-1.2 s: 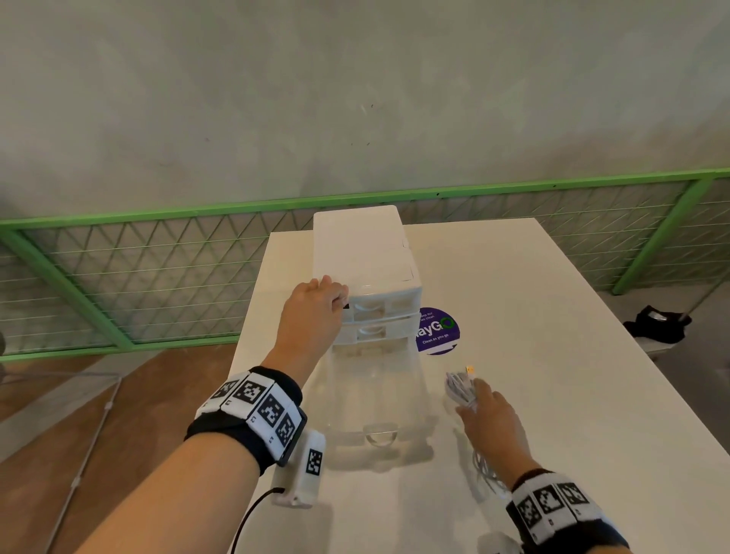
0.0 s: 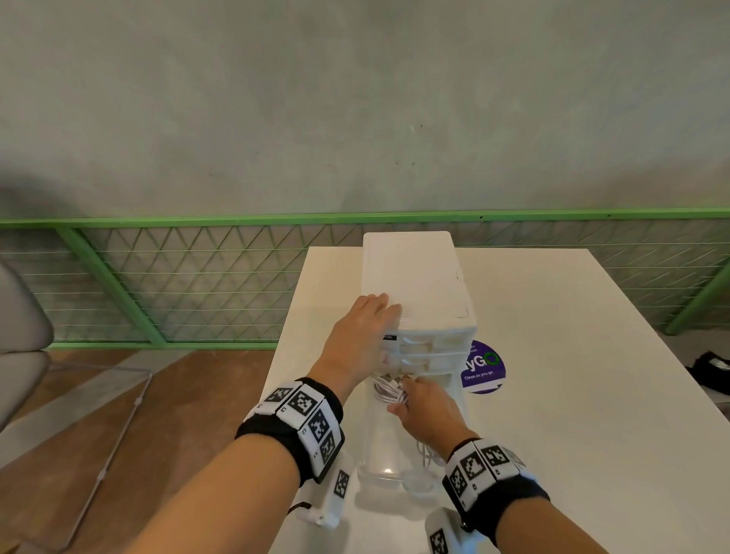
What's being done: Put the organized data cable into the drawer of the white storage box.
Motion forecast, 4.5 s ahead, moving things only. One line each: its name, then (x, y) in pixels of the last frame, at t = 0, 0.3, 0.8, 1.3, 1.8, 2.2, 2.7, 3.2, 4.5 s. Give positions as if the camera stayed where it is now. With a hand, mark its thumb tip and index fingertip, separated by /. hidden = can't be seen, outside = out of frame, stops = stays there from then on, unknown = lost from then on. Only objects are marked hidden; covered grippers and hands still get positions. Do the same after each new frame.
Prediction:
bundled white data cable: (401, 404) (393, 398) (389, 390) (386, 390) (411, 400) (428, 398) (428, 398) (428, 398) hidden
clear plastic drawer: (401, 440) (401, 440) (401, 440) (401, 440) (401, 440) (406, 439) (406, 421) (415, 408) (408, 394)
left hand: (387, 352)/(398, 304) (382, 355)/(391, 317) (386, 353)/(394, 314) (376, 364)/(390, 325) (385, 352)/(393, 314) (421, 337)/(403, 287) (418, 333)/(403, 290) stops
right hand: (390, 397)/(400, 385) (388, 398)/(399, 396) (403, 398)/(401, 386) (394, 373)/(397, 392) (401, 398)/(403, 389) (449, 525)/(435, 429) (465, 480)/(437, 409) (430, 448)/(464, 366) (421, 391)/(450, 359)

